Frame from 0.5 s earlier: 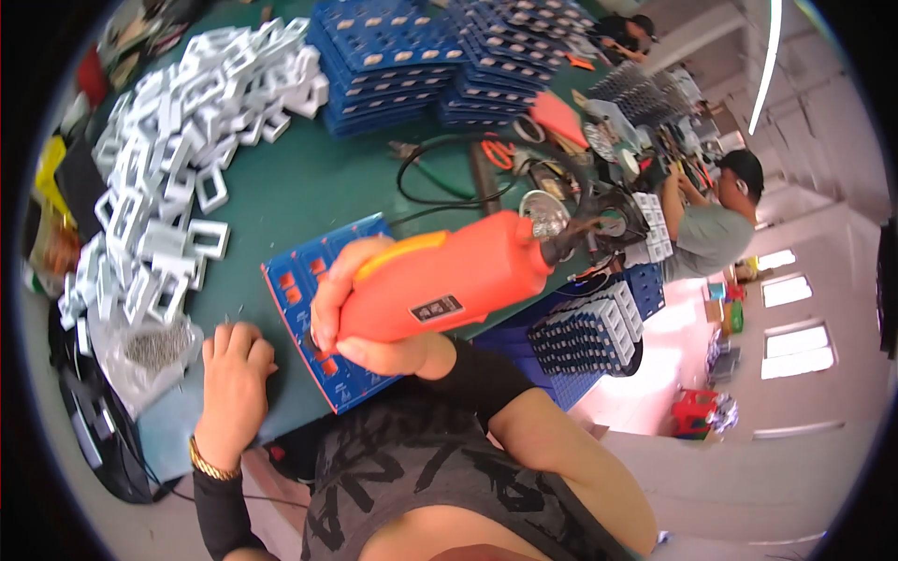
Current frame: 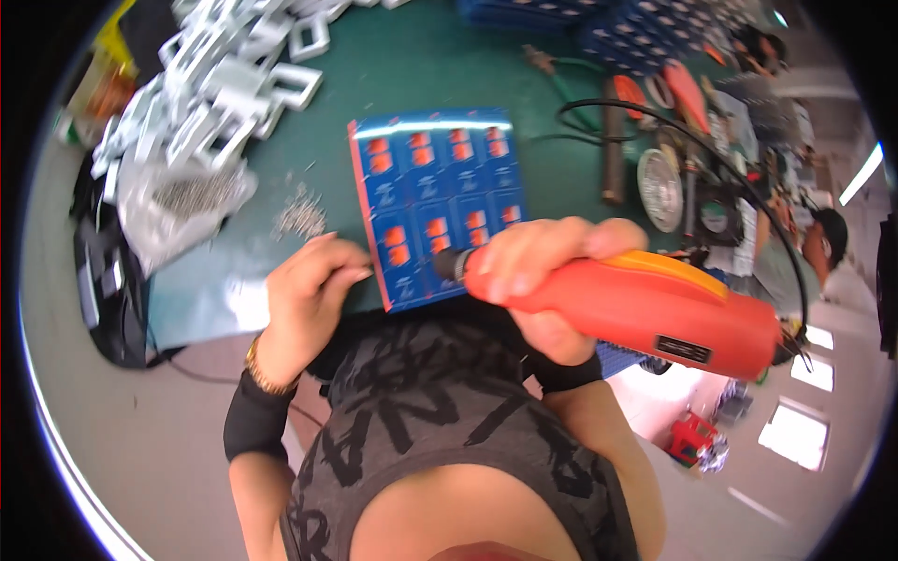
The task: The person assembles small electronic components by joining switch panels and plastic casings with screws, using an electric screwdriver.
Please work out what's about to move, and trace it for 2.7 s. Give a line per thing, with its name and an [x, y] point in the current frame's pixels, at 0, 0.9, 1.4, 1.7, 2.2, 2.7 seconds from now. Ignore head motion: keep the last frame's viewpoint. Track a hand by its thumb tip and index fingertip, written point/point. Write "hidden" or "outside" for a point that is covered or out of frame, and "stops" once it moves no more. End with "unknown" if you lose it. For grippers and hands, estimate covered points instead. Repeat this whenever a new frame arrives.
red electric screwdriver: [617, 302] [564, 333] [540, 343] [475, 336] [485, 387] [616, 278]
left hand: [357, 271]/[356, 263] [376, 289]/[378, 275] [376, 291]/[375, 277] [313, 174]/[304, 165] [343, 172]/[342, 159] [396, 229]/[399, 219]
right hand: [529, 323]/[587, 227] [493, 373]/[560, 293] [457, 381]/[511, 304] [393, 356]/[412, 261] [414, 399]/[390, 371] [569, 311]/[647, 233]

